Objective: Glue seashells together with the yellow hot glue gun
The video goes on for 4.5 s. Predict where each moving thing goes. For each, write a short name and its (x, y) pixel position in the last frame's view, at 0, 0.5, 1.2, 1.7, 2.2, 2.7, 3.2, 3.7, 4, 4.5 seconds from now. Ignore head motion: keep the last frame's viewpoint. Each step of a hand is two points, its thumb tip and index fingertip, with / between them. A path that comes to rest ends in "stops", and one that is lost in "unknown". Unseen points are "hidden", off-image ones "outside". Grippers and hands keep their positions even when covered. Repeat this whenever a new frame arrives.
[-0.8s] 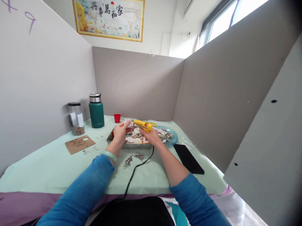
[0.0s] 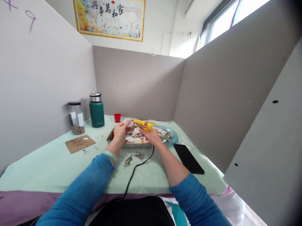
left hand: (131, 121)/(130, 122) (131, 121)/(130, 123) (133, 122)/(133, 123) (133, 122)/(133, 123) (137, 124)/(136, 125) (136, 123)/(136, 125) (134, 121)/(133, 124) stops

